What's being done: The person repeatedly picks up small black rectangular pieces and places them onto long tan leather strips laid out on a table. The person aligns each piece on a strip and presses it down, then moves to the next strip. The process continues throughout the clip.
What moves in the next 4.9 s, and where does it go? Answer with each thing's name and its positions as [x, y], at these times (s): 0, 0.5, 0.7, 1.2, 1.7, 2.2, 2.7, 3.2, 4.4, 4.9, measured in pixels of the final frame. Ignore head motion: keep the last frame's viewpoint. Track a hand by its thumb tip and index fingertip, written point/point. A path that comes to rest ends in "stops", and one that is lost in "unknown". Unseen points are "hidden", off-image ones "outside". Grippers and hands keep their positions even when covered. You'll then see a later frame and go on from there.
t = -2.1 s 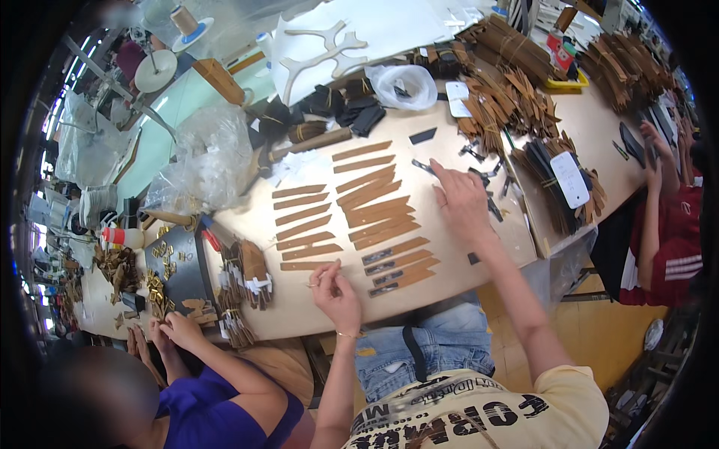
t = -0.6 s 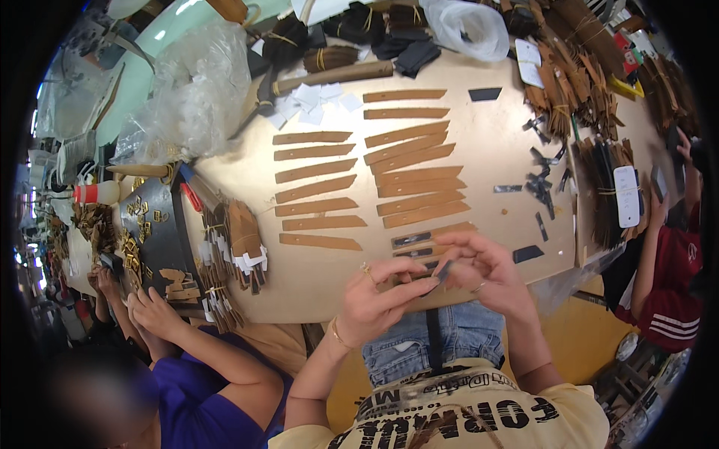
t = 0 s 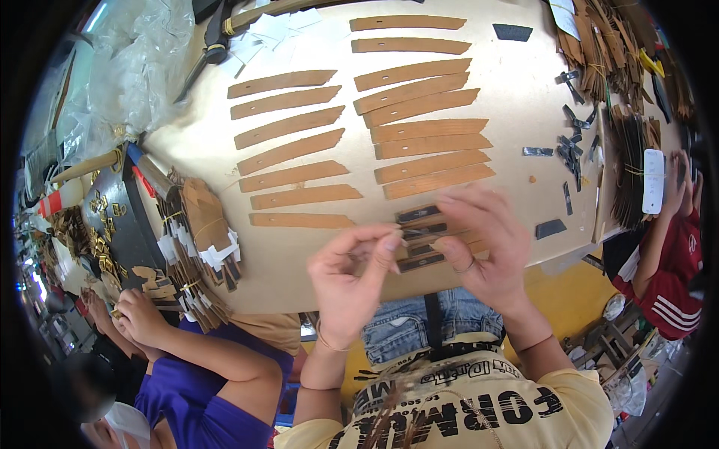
small black rectangular piece: [417, 233] [417, 211] [427, 204] [414, 189] [412, 188] [411, 189] [414, 191] [422, 188] [418, 204] [418, 204]
small black rectangular piece: [537, 152] [537, 152] [537, 152] [537, 152] [537, 152] [537, 152] [537, 152] [537, 152] [450, 226] [412, 188]
left hand: [392, 238]/[390, 226] [391, 225]/[388, 218] [405, 222]/[403, 218] [399, 204]/[391, 204] [400, 204]/[393, 203] [399, 203]/[393, 202] [381, 230]/[396, 194] [377, 231]/[392, 193] [428, 245]/[441, 228] [395, 193]/[386, 189]
right hand: [434, 244]/[437, 204] [444, 233]/[445, 179] [448, 226]/[456, 173] [437, 198]/[455, 155] [435, 196]/[453, 158] [436, 195]/[455, 160] [435, 194]/[442, 167] [451, 212]/[453, 176] [481, 255]/[507, 208] [432, 191]/[430, 157]

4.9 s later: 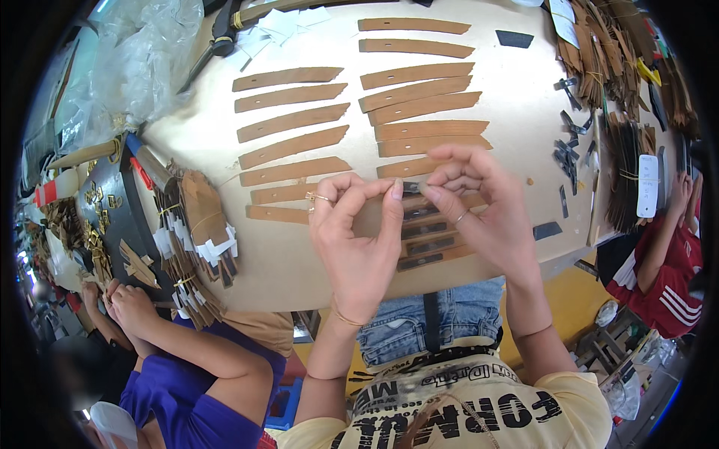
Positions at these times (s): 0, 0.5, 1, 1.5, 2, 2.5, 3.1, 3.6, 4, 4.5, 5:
small black rectangular piece: [412, 187] [422, 193] [417, 187] [407, 172] [406, 171] [398, 171] [402, 169] [417, 181] stops
left hand: [397, 191]/[388, 187] [403, 198]/[396, 197] [401, 191]/[391, 193] [391, 181]/[383, 182] [392, 183]/[384, 183] [371, 190]/[373, 170] [364, 208]/[382, 177] [363, 197]/[371, 169] [420, 177]/[409, 165] [394, 174]/[392, 169] [400, 193]/[405, 164]
right hand: [434, 190]/[432, 156] [452, 189]/[449, 136] [437, 191]/[433, 176] [431, 177]/[440, 150] [426, 176]/[446, 146] [423, 174]/[444, 144] [419, 204]/[420, 165] [523, 118]/[530, 99] [460, 172]/[466, 162] [451, 183]/[455, 172] [446, 192]/[437, 167]

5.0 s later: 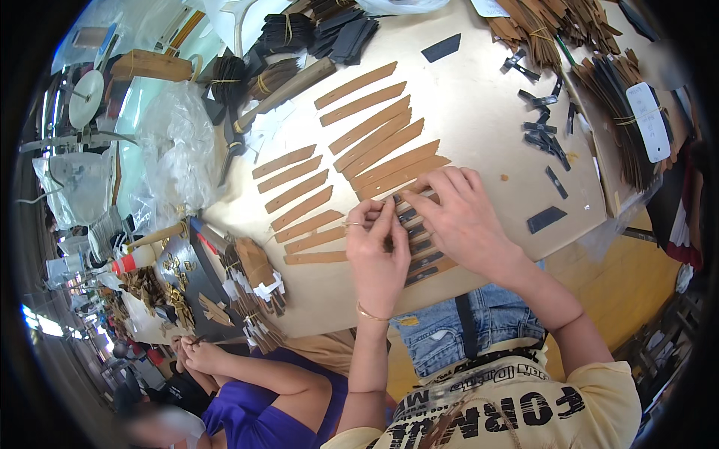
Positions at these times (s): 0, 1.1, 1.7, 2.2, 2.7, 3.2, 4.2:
small black rectangular piece: [416, 230] [416, 230] [416, 230] [416, 230] [401, 227] stops
small black rectangular piece: [556, 182] hidden [547, 186] [411, 273] [338, 248] [401, 238] [380, 193]
left hand: [395, 223]/[391, 199] [363, 223]/[366, 194] [421, 263]/[421, 243] [405, 266]/[413, 250] [324, 244]/[328, 229] [410, 244]/[389, 229] [376, 196]/[369, 203]
right hand: [429, 212]/[416, 193] [513, 185]/[515, 158] [549, 201]/[569, 157] [428, 298]/[405, 290] [423, 256]/[411, 215] [417, 233]/[410, 227] [402, 183]/[402, 162]

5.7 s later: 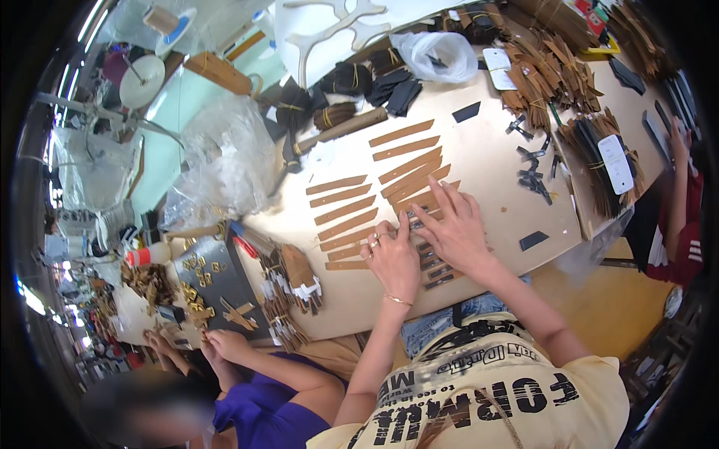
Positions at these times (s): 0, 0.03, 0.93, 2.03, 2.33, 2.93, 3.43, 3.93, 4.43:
small black rectangular piece: hidden hidden [535, 184] [495, 224] [484, 241] [493, 240] [485, 220] [488, 215] [488, 222]
left hand: [402, 236]/[402, 214] [401, 236]/[402, 214] [402, 251]/[393, 228] [484, 221]/[482, 222] [469, 245]/[471, 235] [480, 257]/[482, 243] [479, 248]/[483, 235] [484, 246]/[488, 232] [480, 241]/[481, 227]
right hand: [419, 228]/[418, 205] [420, 228]/[419, 205] [544, 200]/[546, 195] [515, 227]/[511, 213] [504, 245]/[504, 235] [506, 237]/[501, 234] [499, 251]/[497, 240] [500, 246]/[500, 233] [491, 241]/[494, 230]

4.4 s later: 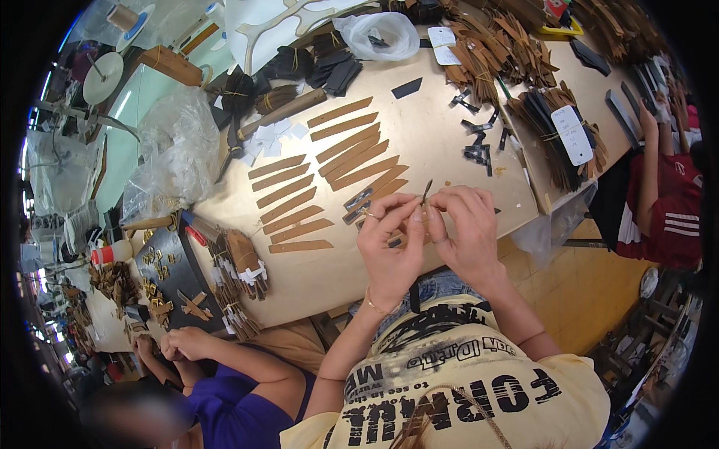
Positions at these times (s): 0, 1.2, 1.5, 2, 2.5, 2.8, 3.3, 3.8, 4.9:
small black rectangular piece: [426, 193] [423, 195] [378, 185] [370, 199] [354, 189] [355, 192] [345, 185] [348, 180] [357, 179]
left hand: [419, 213]/[419, 199] [415, 206]/[417, 195] [363, 200]/[368, 194] [362, 208]/[366, 200] [342, 208]/[347, 199] [347, 210]/[354, 201] [344, 195]/[340, 191] [347, 192]/[342, 191] [346, 217]/[346, 191]
right hand: [430, 212]/[433, 201] [434, 209]/[432, 200] [471, 182]/[473, 177] [395, 196]/[400, 194] [433, 157]/[446, 125] [378, 189]/[398, 135] [364, 189]/[372, 140] [369, 182]/[372, 152] [363, 198]/[357, 184]

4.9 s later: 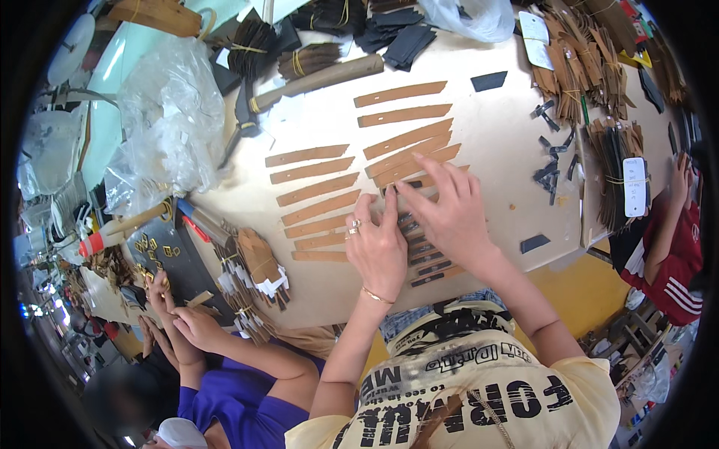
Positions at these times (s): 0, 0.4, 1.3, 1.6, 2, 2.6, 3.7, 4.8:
small black rectangular piece: [411, 184] [404, 186] [411, 205] stops
small black rectangular piece: hidden hidden [548, 186] [539, 220] [484, 249] [402, 202] [404, 185] [399, 180]
left hand: [385, 219]/[391, 190] [383, 219]/[387, 193] [465, 250]/[472, 230] [505, 251]/[507, 229] [466, 244]/[469, 231] [380, 211]/[376, 201] [393, 190]/[389, 188] [384, 210]/[387, 186]
right hand: [412, 204]/[407, 185] [418, 211]/[421, 180] [553, 202]/[581, 186] [553, 241]/[573, 209] [497, 266]/[510, 253] [418, 211]/[424, 168] [419, 181]/[428, 155] [437, 197]/[420, 175]

